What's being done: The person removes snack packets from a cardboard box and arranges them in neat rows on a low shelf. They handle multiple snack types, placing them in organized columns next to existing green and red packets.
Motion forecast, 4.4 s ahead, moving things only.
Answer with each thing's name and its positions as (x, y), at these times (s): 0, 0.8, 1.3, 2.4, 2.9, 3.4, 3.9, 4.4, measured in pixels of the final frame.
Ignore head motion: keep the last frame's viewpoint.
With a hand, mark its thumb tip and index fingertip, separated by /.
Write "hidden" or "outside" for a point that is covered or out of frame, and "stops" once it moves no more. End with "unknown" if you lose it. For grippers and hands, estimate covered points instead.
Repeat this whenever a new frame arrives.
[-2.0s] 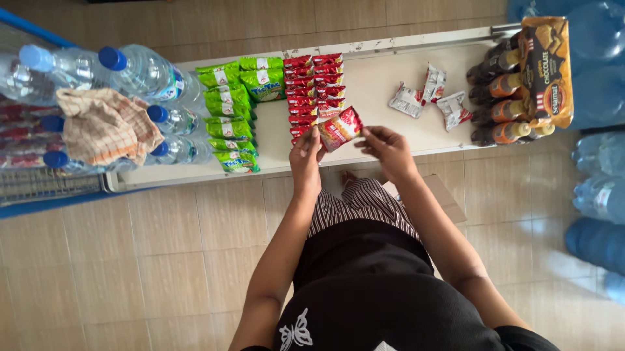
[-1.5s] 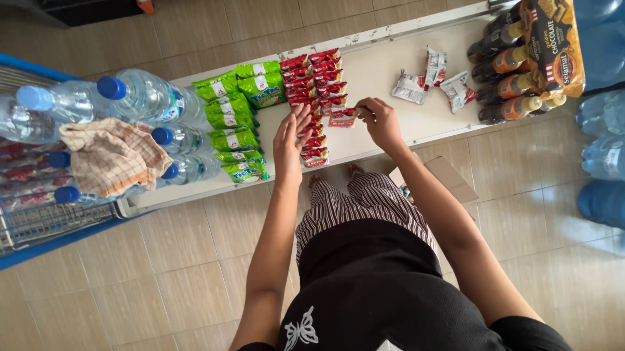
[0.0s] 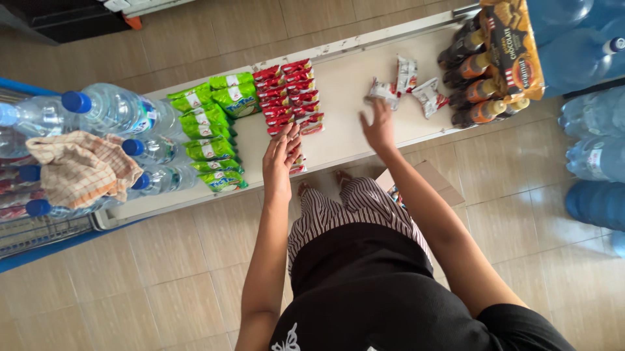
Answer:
red and white snack packet: (382, 94) (380, 123) (369, 135) (361, 130) (356, 125) (317, 135) (314, 132) (313, 132)
left hand: (283, 137)/(289, 125) (328, 127)/(334, 120) (364, 138)/(359, 127) (339, 138)/(338, 138) (279, 140)/(288, 130) (262, 142)/(277, 133) (269, 145)/(286, 138) (273, 144)/(289, 139)
right hand: (360, 115)/(366, 96) (393, 123)/(388, 114) (391, 134)/(379, 125) (383, 134)/(380, 134) (371, 128)/(372, 124) (320, 134)/(320, 129) (315, 132)/(315, 126) (312, 132)/(314, 121)

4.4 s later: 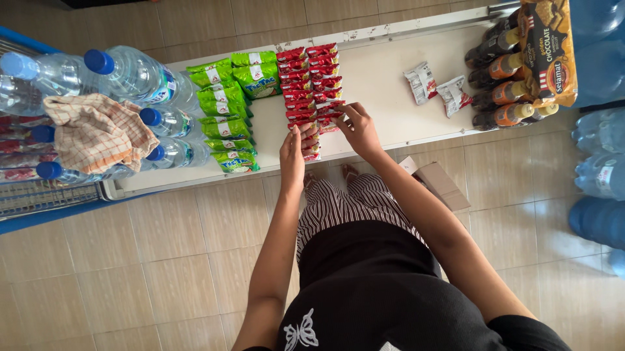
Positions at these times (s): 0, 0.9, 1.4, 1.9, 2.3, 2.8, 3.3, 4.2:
red and white snack packet: (421, 83) (421, 83) (399, 107) (378, 136) (370, 134) (358, 126) (340, 141) (332, 127)
left hand: (294, 128)/(309, 125) (330, 120)/(338, 114) (341, 118)/(346, 112) (376, 136)/(368, 120) (357, 136)/(353, 128) (332, 140)/(328, 126) (279, 149)/(288, 140) (264, 158)/(273, 149)
right hand: (333, 119)/(336, 108) (405, 95)/(428, 69) (398, 113)/(406, 99) (403, 114)/(384, 117) (375, 131)/(375, 126) (367, 135)/(365, 130) (341, 150)/(343, 139) (325, 147)/(344, 122)

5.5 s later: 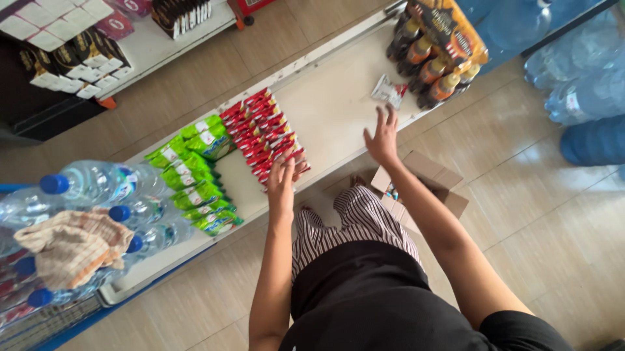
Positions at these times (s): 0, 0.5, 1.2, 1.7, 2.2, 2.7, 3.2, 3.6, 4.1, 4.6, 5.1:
red and white snack packet: (389, 92) (365, 107) (310, 180) (297, 208) (283, 211) (296, 195) (289, 194) (283, 185) stops
left hand: (290, 161)/(291, 149) (297, 154)/(298, 145) (292, 186)/(272, 173) (274, 211)/(277, 204) (255, 220)/(262, 214) (240, 222)/(247, 214) (270, 217)/(277, 209) (273, 216)/(277, 207) (287, 214)/(288, 204) (337, 210)/(327, 183) (364, 239)/(391, 233)
right hand: (366, 130)/(377, 105) (366, 117)/(368, 100) (312, 181)/(301, 173) (292, 217)/(294, 215) (297, 216)/(294, 215) (301, 191)/(296, 188) (289, 187)/(289, 181) (293, 190)/(289, 175) (301, 186)/(301, 166) (345, 189)/(370, 165) (405, 240)/(426, 234)

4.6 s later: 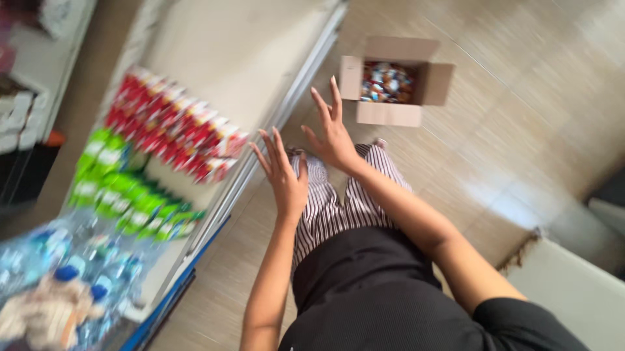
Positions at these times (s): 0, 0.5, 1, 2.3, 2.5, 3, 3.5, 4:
bunch of blue, red and orange snack packets: (387, 82) (387, 82) (387, 82) (397, 121) stops
left hand: (304, 156)/(274, 133) (367, 165)/(394, 147) (374, 140)/(389, 118) (383, 152)/(380, 118) (380, 150)/(383, 115) (388, 151)/(379, 119) (382, 145)/(379, 118) (387, 144)/(379, 118)
right hand: (304, 129)/(315, 89) (412, 148)/(432, 132) (412, 138)/(429, 120) (391, 138)/(406, 116) (392, 142)/(404, 122) (398, 135)/(411, 121) (396, 127)/(409, 118) (394, 128)/(407, 123)

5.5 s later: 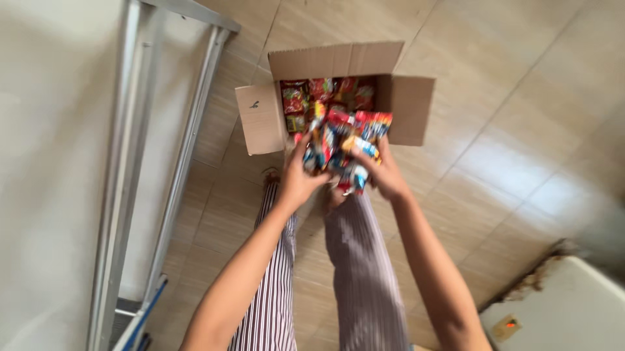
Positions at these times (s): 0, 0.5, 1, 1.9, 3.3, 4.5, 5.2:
bunch of blue, red and orange snack packets: (342, 146) (278, 336) outside outside outside stops
yellow snack packet: hidden hidden hidden hidden (131, 218) hidden (310, 88)
left hand: (331, 174)/(309, 132) (299, 288)/(253, 239) (48, 279)/outside outside (25, 344)/(28, 287) (211, 258)/(118, 219) (304, 151)/(298, 121)
right hand: (356, 151)/(368, 128) (322, 277)/(340, 228) outside outside/(9, 10) (80, 308)/(32, 263) (313, 168)/(332, 133) (348, 139)/(355, 121)

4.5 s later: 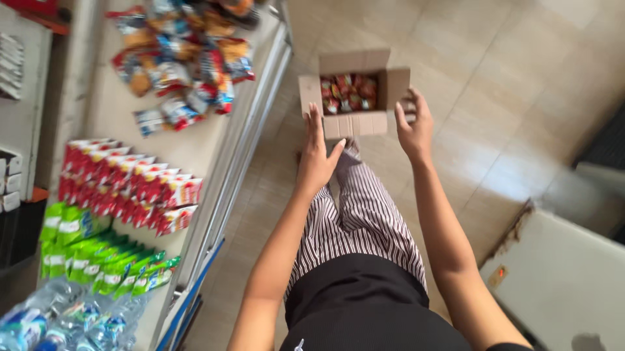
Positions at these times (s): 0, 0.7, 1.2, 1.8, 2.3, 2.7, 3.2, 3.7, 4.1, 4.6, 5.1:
blue, red and orange snack packet: hidden (363, 119) (356, 134) (350, 147) (349, 142) (357, 137) (367, 131) (400, 124) (436, 136) (422, 147) (472, 132)
blue, red and orange snack packet: hidden (372, 136) (372, 136) (374, 145) (371, 151) (370, 159) (381, 140) (424, 140) (446, 147) (432, 168) (477, 165)
left hand: (343, 142)/(314, 108) (350, 149)/(349, 128) (354, 138)/(358, 128) (349, 154)/(349, 154) (346, 153)/(345, 152) (355, 149)/(355, 145) (363, 142)/(363, 138) (397, 132)/(395, 127) (433, 148)/(424, 138) (421, 158)/(422, 136) (470, 142)/(472, 124)
right hand: (395, 105)/(406, 88) (378, 148)/(384, 136) (376, 136)/(374, 124) (378, 149)/(370, 146) (366, 155)/(368, 156) (359, 161)/(359, 162) (375, 148)/(383, 138) (421, 141)/(434, 133) (447, 146)/(452, 135) (427, 166)/(441, 159) (483, 169)/(497, 160)

